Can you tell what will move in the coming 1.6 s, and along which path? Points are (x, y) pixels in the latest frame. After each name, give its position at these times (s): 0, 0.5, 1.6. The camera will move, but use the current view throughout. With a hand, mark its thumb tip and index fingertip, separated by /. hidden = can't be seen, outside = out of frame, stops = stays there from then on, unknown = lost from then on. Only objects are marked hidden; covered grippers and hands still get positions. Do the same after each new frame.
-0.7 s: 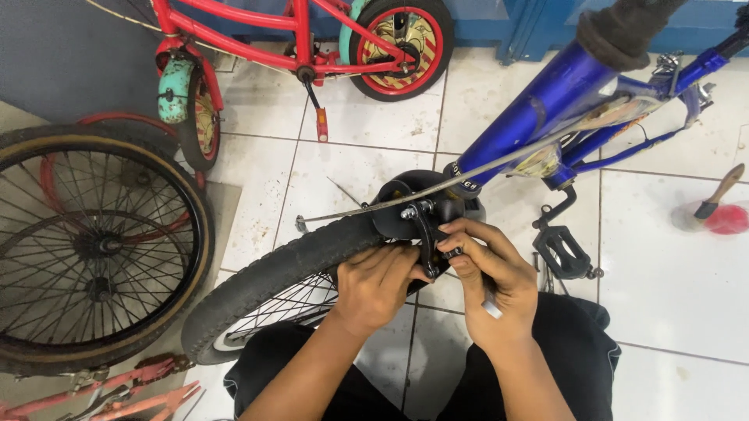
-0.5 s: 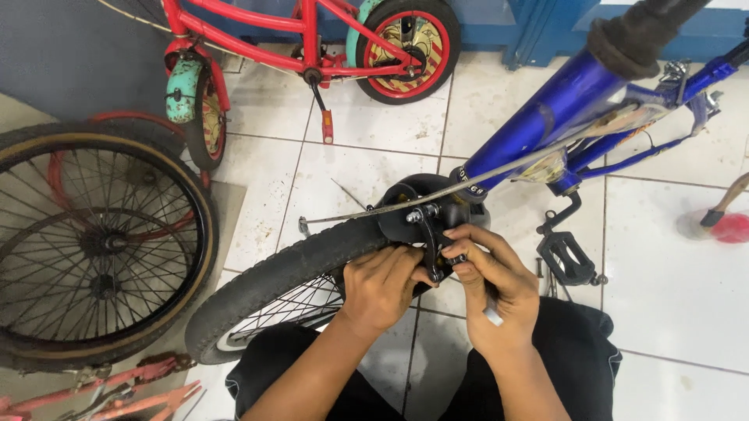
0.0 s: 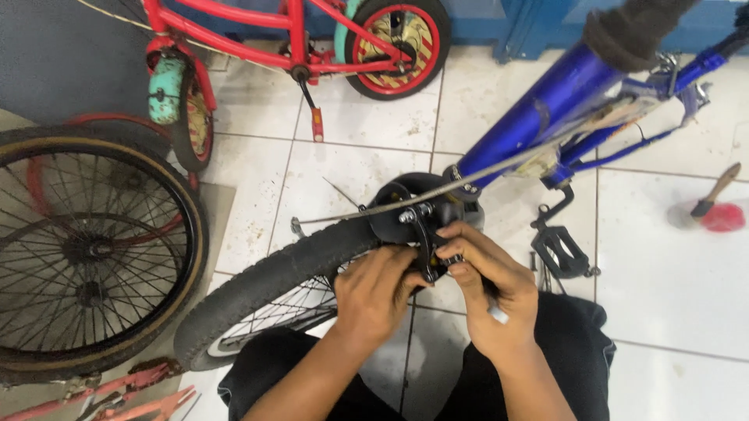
small silver wrench: (495, 309) (479, 311) (506, 292)
left hand: (431, 276)/(415, 256) (431, 278)/(403, 259) (460, 267)/(439, 251)

